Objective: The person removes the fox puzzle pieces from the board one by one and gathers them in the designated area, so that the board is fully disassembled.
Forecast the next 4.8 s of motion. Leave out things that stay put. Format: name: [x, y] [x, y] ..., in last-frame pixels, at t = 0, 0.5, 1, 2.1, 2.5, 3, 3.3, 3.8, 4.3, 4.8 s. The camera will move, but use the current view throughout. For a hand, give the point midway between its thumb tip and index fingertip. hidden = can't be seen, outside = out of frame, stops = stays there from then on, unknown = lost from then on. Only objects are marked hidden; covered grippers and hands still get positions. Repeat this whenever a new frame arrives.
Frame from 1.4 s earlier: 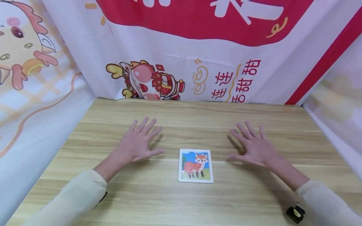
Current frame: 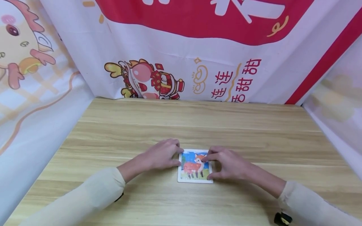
blue and green corner puzzle piece: [186, 156] [186, 156] [186, 156] [186, 156] [186, 156] [186, 156] [186, 155] [187, 155] [186, 152] [180, 139]
left hand: [180, 157] [181, 157] [182, 157] [182, 158] [182, 158] [181, 158] [182, 157] [181, 154] [181, 150] [176, 136]

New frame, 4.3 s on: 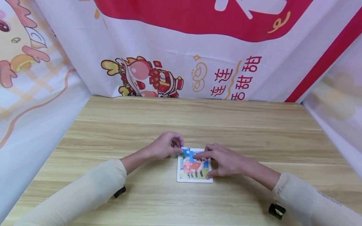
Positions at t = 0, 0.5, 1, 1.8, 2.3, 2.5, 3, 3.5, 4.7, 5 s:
blue and green corner puzzle piece: [186, 152] [179, 139] [171, 124] [169, 119] [171, 119] stops
left hand: [180, 149] [175, 135] [166, 121] [164, 117] [167, 117] [167, 118] [168, 118] [170, 120] [185, 153] [186, 155]

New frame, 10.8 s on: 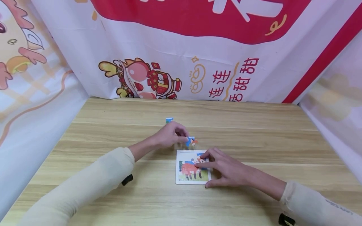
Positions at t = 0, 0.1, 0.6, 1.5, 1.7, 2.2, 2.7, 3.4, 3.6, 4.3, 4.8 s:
blue puzzle piece with fox ear: [191, 141] [190, 139] [187, 128] [189, 120] stops
left hand: [186, 139] [186, 137] [183, 127] [184, 118] [184, 118] [185, 119] [186, 118] [188, 153] [188, 161] [191, 168] [193, 167]
right hand: [197, 175] [197, 175] [197, 175] [197, 175] [197, 175] [197, 175] [197, 175] [200, 167] [200, 163] [198, 155] [196, 156]

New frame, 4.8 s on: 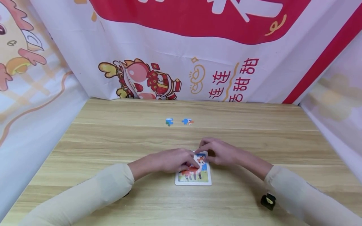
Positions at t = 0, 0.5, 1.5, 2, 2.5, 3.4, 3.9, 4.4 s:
fox face corner puzzle piece: [201, 158] [202, 158] [201, 157] [202, 156] [202, 145] [203, 124] stops
right hand: [196, 157] [196, 158] [196, 157] [198, 155] [199, 142] [201, 120] stops

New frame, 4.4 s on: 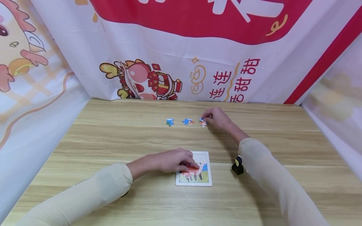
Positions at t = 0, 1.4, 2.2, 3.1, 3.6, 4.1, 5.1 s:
orange and green fox tail puzzle piece: hidden [186, 168] [186, 168] [186, 168] [185, 167] [184, 163] [173, 137]
left hand: [191, 169] [185, 166] [183, 167] [181, 167] [180, 167] [181, 160] [170, 134]
right hand: [200, 119] [198, 153] [195, 175] stops

